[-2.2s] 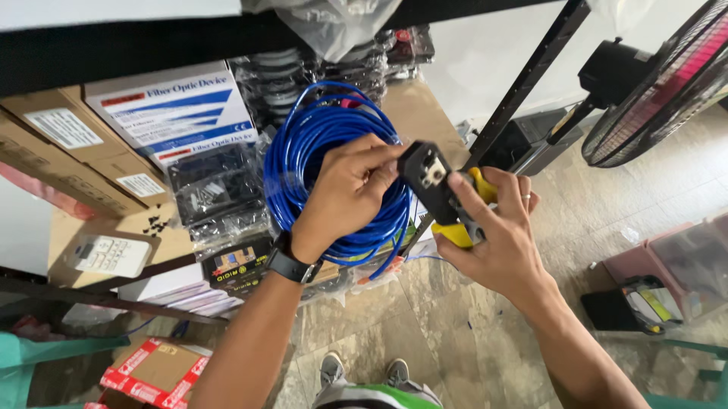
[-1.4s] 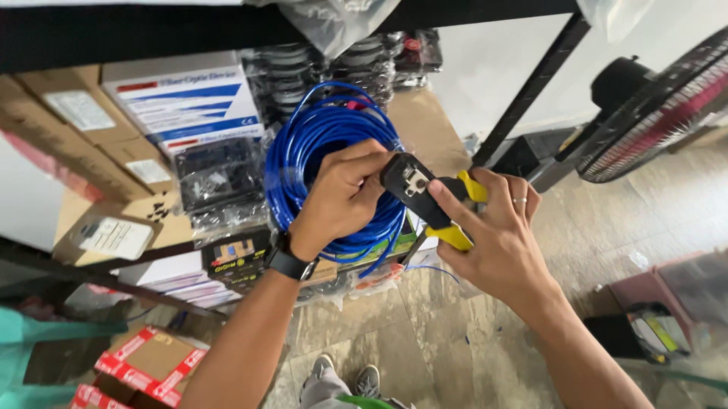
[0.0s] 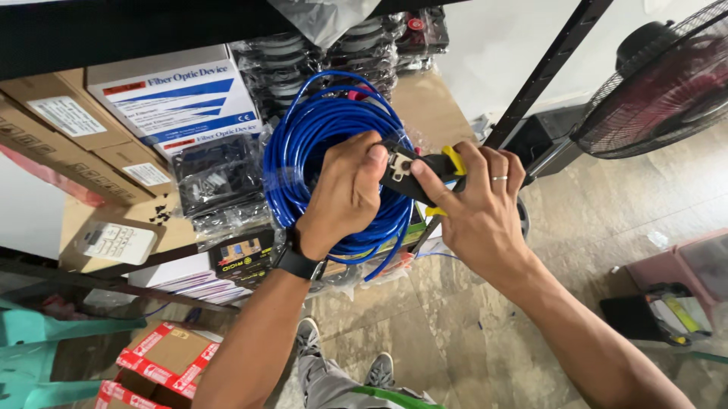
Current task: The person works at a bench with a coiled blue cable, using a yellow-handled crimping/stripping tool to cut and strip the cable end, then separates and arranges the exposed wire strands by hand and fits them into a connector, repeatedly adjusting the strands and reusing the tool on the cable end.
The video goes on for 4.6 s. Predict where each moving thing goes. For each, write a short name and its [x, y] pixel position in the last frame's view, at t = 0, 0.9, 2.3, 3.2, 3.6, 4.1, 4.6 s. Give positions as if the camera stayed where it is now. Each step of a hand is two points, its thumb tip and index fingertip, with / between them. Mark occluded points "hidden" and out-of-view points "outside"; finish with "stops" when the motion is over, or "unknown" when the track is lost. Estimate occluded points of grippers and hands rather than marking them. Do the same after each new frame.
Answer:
yellow-handled crimping tool: [432, 182] [426, 178] [429, 164] [438, 167] [501, 144] [439, 119] [436, 137]
left hand: [377, 147]/[373, 171] [377, 142]/[376, 170] [371, 148]/[377, 169] [389, 156]/[387, 169] [384, 137]/[402, 150] [396, 142]/[414, 138] [383, 135]/[383, 115]
right hand: [444, 208]/[411, 164] [437, 215]/[407, 165] [451, 188]/[461, 149] [462, 185]/[463, 143] [473, 168]/[486, 102] [421, 139]/[458, 121] [426, 118]/[437, 130]

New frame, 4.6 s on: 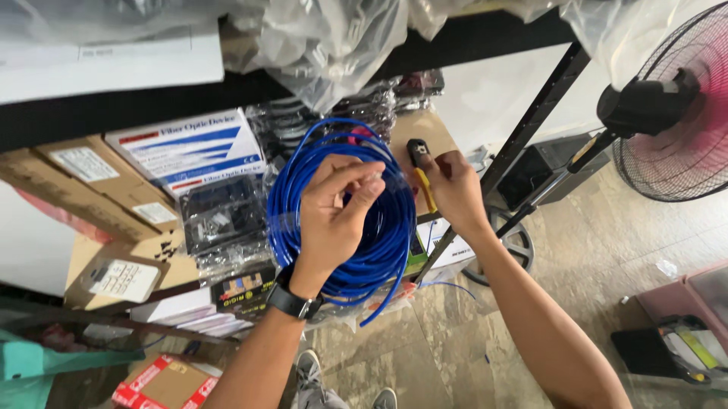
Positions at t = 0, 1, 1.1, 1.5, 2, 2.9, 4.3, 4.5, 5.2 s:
coiled blue cable: [340, 216] [341, 209] [343, 209] [344, 221] [348, 212] [342, 187] [285, 192] stops
left hand: [379, 183]/[380, 165] [402, 338]/[394, 319] [407, 323]/[398, 304] [388, 269]/[370, 250] [305, 293]/[344, 255] [305, 254]/[272, 248] [326, 254]/[317, 228] [375, 220]/[372, 214] [403, 198]/[411, 183]
right hand: [423, 160]/[434, 170] [394, 210]/[419, 195] [393, 211]/[416, 195] [393, 207]/[420, 197] [395, 212]/[408, 199] [394, 204]/[391, 183] [376, 190]/[345, 188] [374, 211]/[361, 200] [421, 190]/[447, 160]

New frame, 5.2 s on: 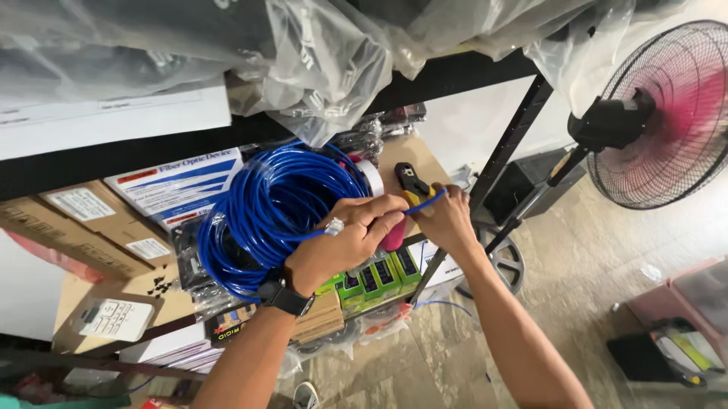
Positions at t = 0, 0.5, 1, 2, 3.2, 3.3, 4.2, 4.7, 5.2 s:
yellow-handled crimping tool: [419, 189] [422, 176] [442, 205] [417, 208] [393, 222] [394, 223] [450, 196] [423, 200] [408, 189]
left hand: [396, 220]/[402, 206] [394, 213]/[399, 202] [398, 215]/[403, 207] [393, 219]/[405, 202] [365, 230]/[382, 219] [365, 232]/[381, 218] [395, 215]/[395, 208] [398, 219]/[401, 213] [390, 224]/[398, 215]
right hand: [411, 211]/[435, 181] [421, 196]/[442, 181] [453, 240]/[430, 211] [419, 247]/[419, 214] [403, 238]/[409, 194] [406, 242]/[407, 194] [448, 206]/[450, 206] [432, 204]/[437, 197] [433, 213]/[428, 210]

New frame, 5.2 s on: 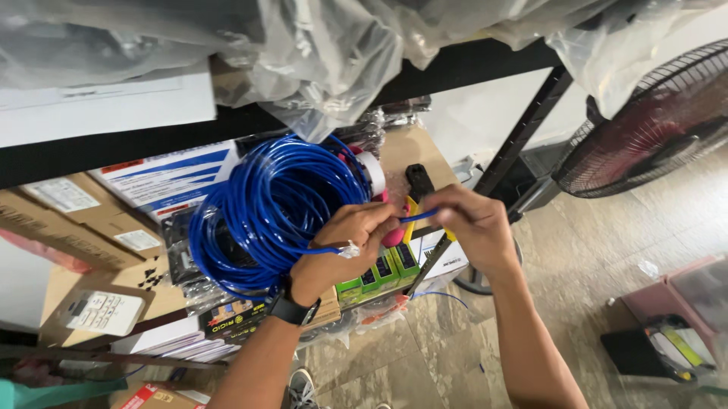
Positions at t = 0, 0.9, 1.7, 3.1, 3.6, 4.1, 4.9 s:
left hand: [392, 224]/[400, 215] [386, 233]/[393, 230] [395, 232]/[392, 219] [384, 218]/[386, 227] [382, 214]/[395, 204] [393, 214]/[390, 208] [397, 207]/[395, 209]
right hand: [437, 213]/[432, 209] [417, 192]/[405, 192] [399, 199]/[398, 209] [407, 200]/[400, 201] [401, 194]/[379, 193] [402, 178]/[399, 187] [423, 164]/[408, 172]

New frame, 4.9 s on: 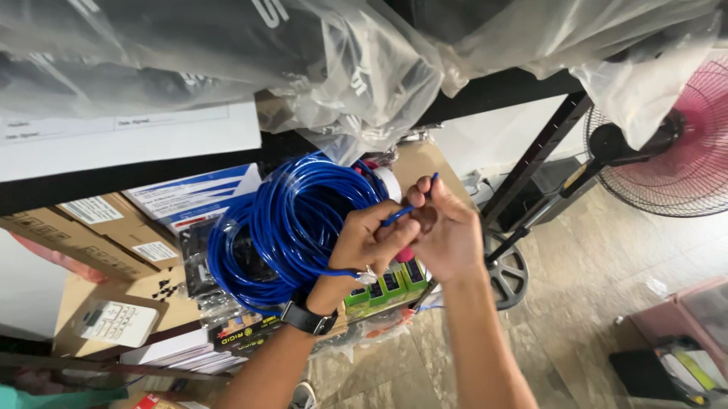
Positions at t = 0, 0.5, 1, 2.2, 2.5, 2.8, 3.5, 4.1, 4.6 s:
yellow-handled crimping tool: [438, 212] [438, 212] [435, 214] [474, 235] [469, 242] [458, 249] [439, 250] stops
left hand: [415, 226]/[413, 228] [423, 237]/[433, 238] [423, 238]/[431, 239] [435, 262]/[428, 259] [433, 265]/[425, 261] [433, 267]/[427, 262] [429, 265]/[423, 260] [427, 265]/[427, 259] [428, 266]/[429, 259]
right hand: [442, 184]/[427, 191] [453, 231]/[448, 224] [417, 241]/[456, 221] [467, 283]/[465, 251] [475, 292]/[471, 235] [470, 299]/[465, 249] [444, 305]/[435, 263] [438, 294]/[439, 260] [427, 282]/[453, 266]

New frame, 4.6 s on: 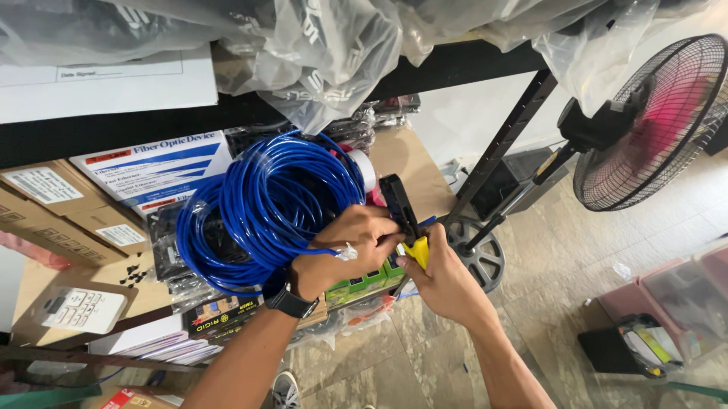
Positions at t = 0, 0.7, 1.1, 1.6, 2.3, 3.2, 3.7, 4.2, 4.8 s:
yellow-handled crimping tool: [407, 227] [436, 214] [431, 194] [423, 195] [414, 188] stops
left hand: [401, 241]/[402, 235] [398, 239]/[399, 236] [401, 237]/[406, 231] [401, 228]/[401, 224] [392, 218]/[396, 222] [386, 216]/[375, 222] [385, 196]/[394, 200] [397, 200]/[402, 212] [379, 223]/[383, 229]
right hand: [401, 259]/[426, 243] [440, 257]/[444, 213] [419, 216]/[439, 205] [402, 215]/[424, 201] [405, 213]/[396, 210] [409, 182]/[402, 192] [411, 182]/[406, 162] [414, 219]/[417, 212] [406, 199]/[408, 202]

